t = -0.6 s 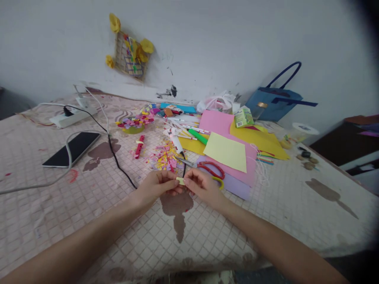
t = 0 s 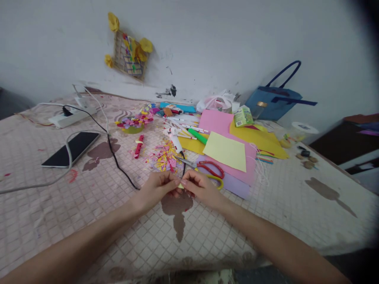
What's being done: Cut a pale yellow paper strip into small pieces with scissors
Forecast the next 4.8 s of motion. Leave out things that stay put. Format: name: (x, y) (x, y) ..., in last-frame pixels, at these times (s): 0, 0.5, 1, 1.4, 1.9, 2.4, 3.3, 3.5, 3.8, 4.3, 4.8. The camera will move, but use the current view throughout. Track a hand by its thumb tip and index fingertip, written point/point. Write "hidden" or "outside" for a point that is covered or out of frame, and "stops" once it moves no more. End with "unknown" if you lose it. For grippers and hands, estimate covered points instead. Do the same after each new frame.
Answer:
pale yellow paper strip: (181, 185) (181, 185) (182, 184) (180, 182) (179, 179) (176, 181) (183, 166) (187, 169) (187, 175) stops
scissors with red and yellow handles: (201, 168) (201, 168) (201, 168) (201, 168) (201, 168) (201, 168) (217, 153) (208, 157) (207, 160) (206, 162) (204, 163)
left hand: (183, 182)/(179, 187) (184, 181)/(179, 188) (183, 182)/(177, 188) (181, 178)/(177, 186) (178, 175)/(174, 182) (179, 176)/(173, 182) (183, 168)/(184, 169) (181, 171)/(188, 167) (180, 176)/(189, 169) (186, 181)/(187, 173) (184, 178)/(186, 174)
right hand: (182, 180)/(185, 186) (181, 184)/(186, 187) (180, 190)/(183, 189) (183, 183)/(186, 187) (182, 184)/(183, 184) (191, 177)/(195, 176) (206, 169)/(202, 165) (197, 164)/(193, 173) (191, 174)/(191, 171) (189, 176)/(189, 174) (190, 175)/(187, 175)

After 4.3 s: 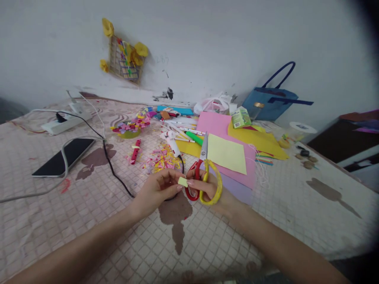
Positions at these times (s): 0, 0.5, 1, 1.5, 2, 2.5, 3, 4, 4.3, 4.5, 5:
pale yellow paper strip: (183, 181) (182, 181) (183, 182) (180, 182) (168, 169) (155, 159) (155, 158) (160, 162) stops
scissors with red and yellow handles: (204, 168) (202, 169) (202, 169) (202, 170) (199, 175) (182, 198) (179, 201) (181, 199) stops
left hand: (184, 188)/(185, 179) (182, 185)/(184, 180) (183, 187)/(184, 181) (179, 183)/(183, 178) (168, 170)/(165, 167) (157, 159)/(155, 157) (156, 158)/(153, 154) (158, 158)/(159, 156) (162, 162)/(161, 158) stops
right hand: (188, 183)/(187, 180) (188, 182)/(185, 182) (188, 181)/(186, 182) (189, 181)/(186, 181) (201, 175)/(182, 189) (193, 184)/(173, 231) (191, 187)/(174, 235) (191, 187)/(169, 229) (192, 186)/(170, 229) (192, 188)/(172, 226) (189, 194)/(178, 221)

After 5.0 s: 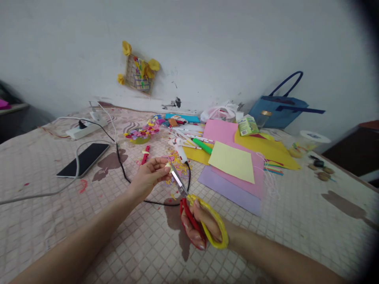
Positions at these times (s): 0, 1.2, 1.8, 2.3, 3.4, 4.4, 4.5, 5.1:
pale yellow paper strip: (169, 166) (167, 166) (168, 168) (183, 189) (187, 192) stops
scissors with red and yellow handles: (189, 204) (188, 206) (188, 205) (205, 182) stops
left hand: (171, 169)/(168, 163) (170, 170)/(168, 163) (170, 171)/(168, 164) (185, 187)/(181, 186) (188, 187)/(186, 195) stops
right hand: (196, 199)/(184, 226) (194, 203)/(184, 229) (194, 204)/(186, 230) (190, 196)/(191, 193) (189, 195)/(192, 196) (192, 194)/(194, 199) stops

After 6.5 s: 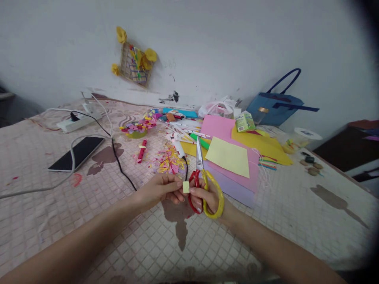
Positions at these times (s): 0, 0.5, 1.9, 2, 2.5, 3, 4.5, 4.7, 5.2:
pale yellow paper strip: (186, 187) (186, 188) (166, 158) (167, 159) (168, 160) (168, 160) stops
scissors with red and yellow handles: (201, 177) (201, 177) (187, 195) (187, 195) (188, 195) (187, 195) (186, 198) stops
left hand: (184, 184)/(184, 191) (185, 188)/(184, 191) (167, 162)/(165, 163) (168, 162)/(166, 165) (169, 165)/(165, 166) (169, 165)/(169, 164) (169, 166)/(167, 167) stops
right hand: (190, 189)/(192, 193) (189, 189)/(192, 195) (196, 183)/(177, 222) (197, 182)/(177, 222) (197, 182)/(179, 223) (196, 183)/(178, 221) (194, 190)/(182, 220) (193, 192)/(182, 221) (192, 196)/(182, 222)

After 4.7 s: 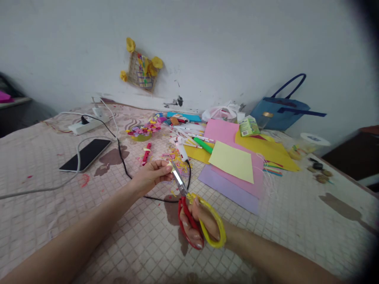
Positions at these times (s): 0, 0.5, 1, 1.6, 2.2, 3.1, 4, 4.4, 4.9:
pale yellow paper strip: (170, 165) (169, 165) (169, 166) (169, 166) (183, 185) (189, 188) (188, 190) (183, 182) (167, 162)
scissors with red and yellow handles: (189, 202) (188, 203) (188, 204) (187, 205) (201, 182) (204, 180) (202, 181) (201, 181) (191, 201)
left hand: (173, 169)/(171, 170) (172, 169)/(171, 171) (171, 170)/(169, 171) (172, 171)/(170, 172) (185, 184)/(183, 188) (186, 188)/(187, 188) (187, 189)/(188, 185) (183, 184)/(184, 179) (167, 165)/(167, 162)
right hand: (196, 196)/(185, 224) (195, 200)/(184, 226) (196, 201)/(183, 229) (194, 202)/(184, 229) (188, 195)/(189, 193) (192, 192)/(195, 194) (192, 194)/(195, 197) (196, 184)/(190, 197) (202, 188)/(180, 231)

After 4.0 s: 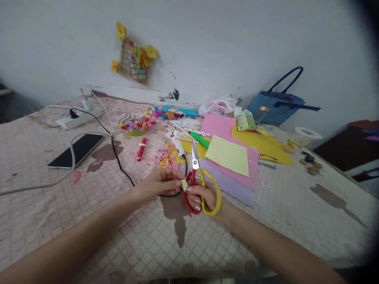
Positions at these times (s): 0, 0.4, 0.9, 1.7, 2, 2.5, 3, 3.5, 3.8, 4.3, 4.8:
pale yellow paper strip: (184, 185) (179, 177) (163, 156) (164, 158) (165, 159) (167, 160) (167, 161) (166, 161) (165, 162) (165, 163) (173, 175)
scissors with red and yellow handles: (198, 175) (197, 175) (186, 195) (186, 195) (185, 195) (185, 195) (185, 196) (185, 198) (185, 199) (183, 201) (195, 180)
left hand: (183, 184)/(184, 179) (179, 178)/(180, 174) (163, 160)/(163, 157) (165, 160)/(166, 155) (166, 161)/(166, 159) (168, 162)/(169, 158) (168, 165)/(168, 159) (168, 165)/(168, 158) (168, 166)/(167, 158) (167, 166)/(167, 158) (174, 174)/(172, 172)
right hand: (188, 188)/(191, 191) (193, 178)/(186, 192) (199, 183)/(176, 225) (196, 182)/(180, 222) (196, 182)/(178, 223) (193, 183)/(173, 221) (193, 185)/(176, 222) (195, 187)/(181, 219) (193, 191)/(181, 220) (189, 199)/(180, 223) (182, 195)/(186, 198)

